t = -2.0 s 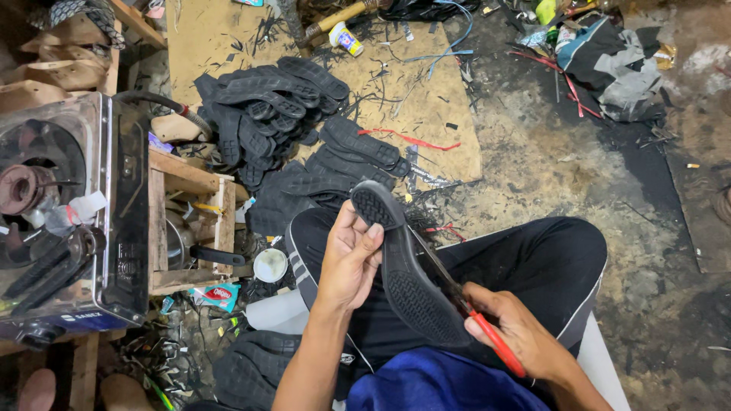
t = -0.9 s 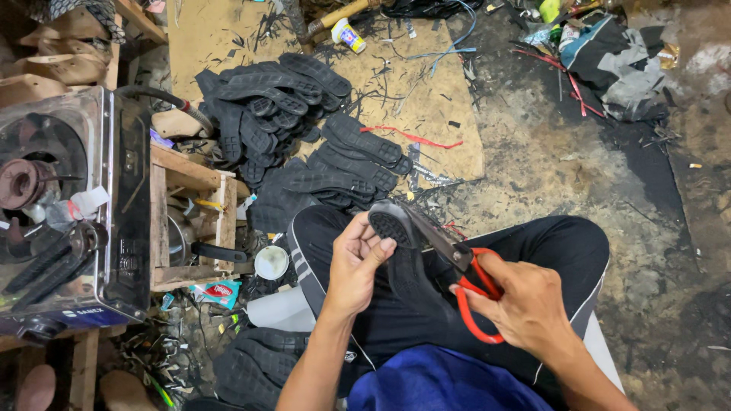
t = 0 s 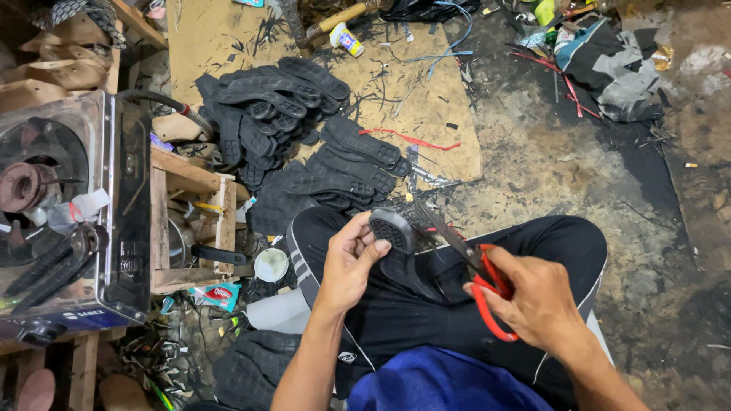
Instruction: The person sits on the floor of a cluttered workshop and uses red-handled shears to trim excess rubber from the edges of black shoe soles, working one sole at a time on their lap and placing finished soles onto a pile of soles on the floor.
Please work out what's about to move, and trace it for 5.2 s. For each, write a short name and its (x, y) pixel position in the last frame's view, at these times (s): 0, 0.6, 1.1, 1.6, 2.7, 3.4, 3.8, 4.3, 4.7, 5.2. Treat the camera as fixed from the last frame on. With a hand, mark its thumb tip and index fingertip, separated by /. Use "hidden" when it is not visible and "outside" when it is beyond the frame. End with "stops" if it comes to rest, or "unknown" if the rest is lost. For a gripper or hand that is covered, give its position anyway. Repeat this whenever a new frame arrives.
black rubber shoe sole: (404, 260) (422, 258) (421, 250) (382, 127) (364, 189) (362, 194) (362, 212) (367, 221) (382, 231) (388, 241)
red-handled shears: (473, 264) (485, 274) (502, 282) (515, 262) (459, 264) (465, 284) (459, 283) (452, 292) (451, 285) (454, 284)
left hand: (390, 243)/(390, 213) (398, 254)/(412, 225) (388, 244)/(410, 223) (370, 213)/(343, 177) (400, 227)/(365, 177) (376, 222)/(363, 183) (385, 233)/(373, 203) (385, 238)/(367, 203) (400, 249)/(376, 203) (394, 243)/(386, 217)
right hand: (468, 288)/(486, 263) (487, 305)/(510, 267) (510, 317)/(532, 280) (506, 282)/(508, 284) (444, 304)/(474, 254) (457, 313)/(473, 277) (459, 308)/(466, 267) (452, 313)/(461, 301) (453, 299)/(461, 292) (458, 302)/(462, 282)

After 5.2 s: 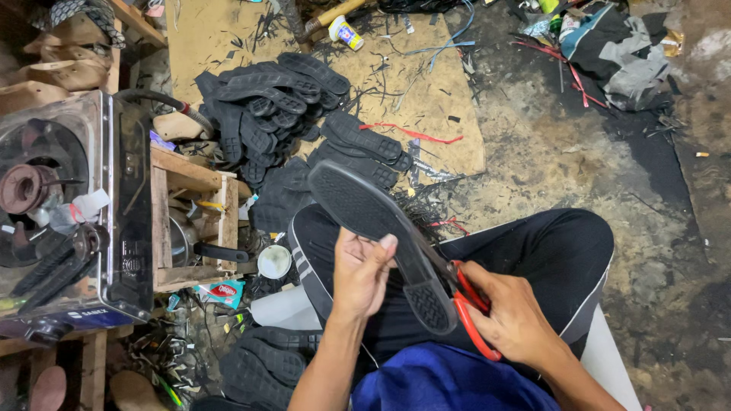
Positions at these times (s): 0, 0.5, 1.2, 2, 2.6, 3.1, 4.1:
red-handled shears: (452, 281) (447, 269) (448, 273) (450, 271) (446, 278) (444, 276) (436, 274)
left hand: (390, 240)/(381, 213) (396, 244)/(389, 213) (393, 252)/(385, 222) (392, 257)/(386, 223) (387, 235)/(378, 202) (360, 225)/(353, 202) (360, 230)/(363, 217)
right hand: (457, 299)/(460, 279) (454, 296)/(458, 257) (445, 302)/(460, 275) (449, 300)/(460, 260) (430, 316)/(450, 300) (433, 313)/(455, 263) (427, 319)/(447, 261)

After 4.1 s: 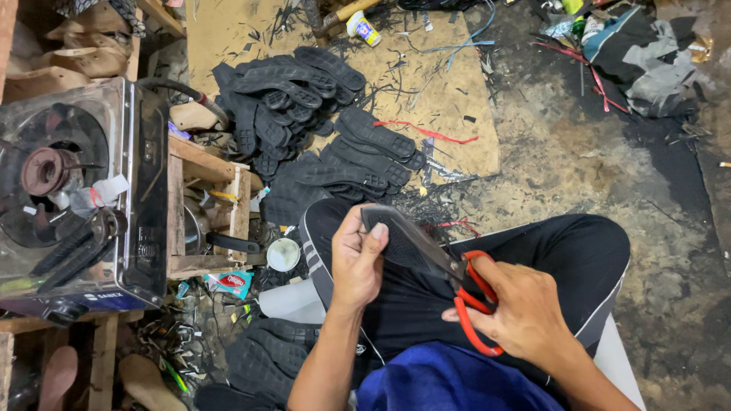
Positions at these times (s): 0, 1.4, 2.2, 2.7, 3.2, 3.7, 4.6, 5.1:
black rubber shoe sole: (405, 245) (408, 255) (387, 197) (380, 210) (377, 219) (366, 202) stops
red-handled shears: (457, 274) (483, 286) (522, 262) (471, 271) (451, 253) (461, 267) (456, 275) (457, 279)
left hand: (382, 226)/(385, 213) (403, 251)/(410, 238) (357, 175)/(353, 168) (398, 223)/(384, 198) (410, 236)/(401, 211) (402, 235)/(393, 208) (397, 237)/(374, 195) (389, 238)/(377, 196)
right hand: (445, 318)/(468, 261) (478, 336)/(500, 274) (508, 289)/(524, 278) (456, 310)/(479, 256) (433, 299)/(467, 247) (447, 312)/(473, 258) (442, 317)/(467, 266) (447, 321)/(467, 282)

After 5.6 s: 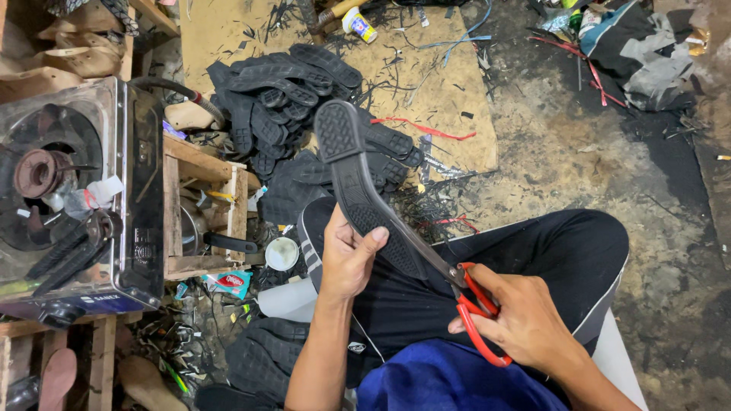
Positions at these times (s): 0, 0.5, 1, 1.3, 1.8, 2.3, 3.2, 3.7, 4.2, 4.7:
black rubber shoe sole: (361, 196) (362, 202) (372, 207) (369, 213) (377, 217) (387, 241) (402, 241) (427, 250) (399, 209) (398, 215)
red-handled shears: (458, 282) (459, 299) (462, 289) (462, 288) (464, 286) (459, 292) (473, 254) (486, 242) (472, 253) (467, 248)
left hand: (384, 230)/(372, 188) (382, 237)/(371, 194) (374, 229)/(371, 186) (382, 231)/(369, 190) (374, 228)/(376, 196) (387, 234)/(368, 205) (403, 242)/(394, 213) (376, 224)/(383, 202) (399, 224)/(385, 194) (390, 227)/(382, 200)
right hand: (449, 328)/(469, 281) (457, 323)/(466, 313) (460, 314)/(464, 313) (461, 315)/(471, 302) (459, 310)/(469, 307) (457, 310)/(481, 304) (465, 269)/(484, 259) (450, 276)/(459, 258) (463, 273)/(480, 263) (459, 267)/(475, 246)

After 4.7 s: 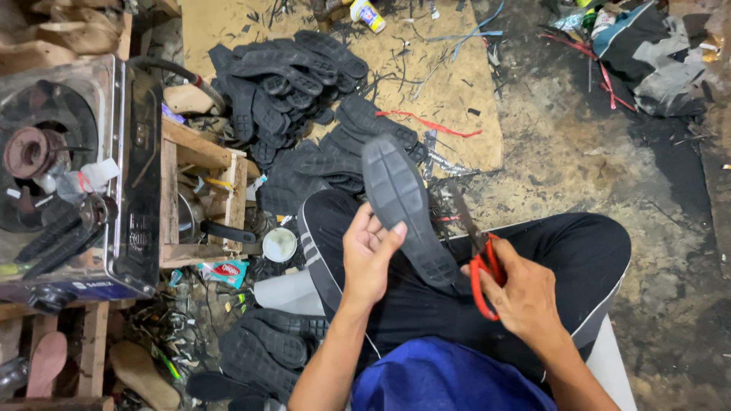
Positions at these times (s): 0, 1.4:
black rubber shoe sole: (409, 215) (260, 357)
red-handled shears: (479, 251) (514, 213)
left hand: (401, 227)/(393, 198) (239, 350)/(201, 341)
right hand: (469, 270)/(486, 250) (487, 235)/(495, 228)

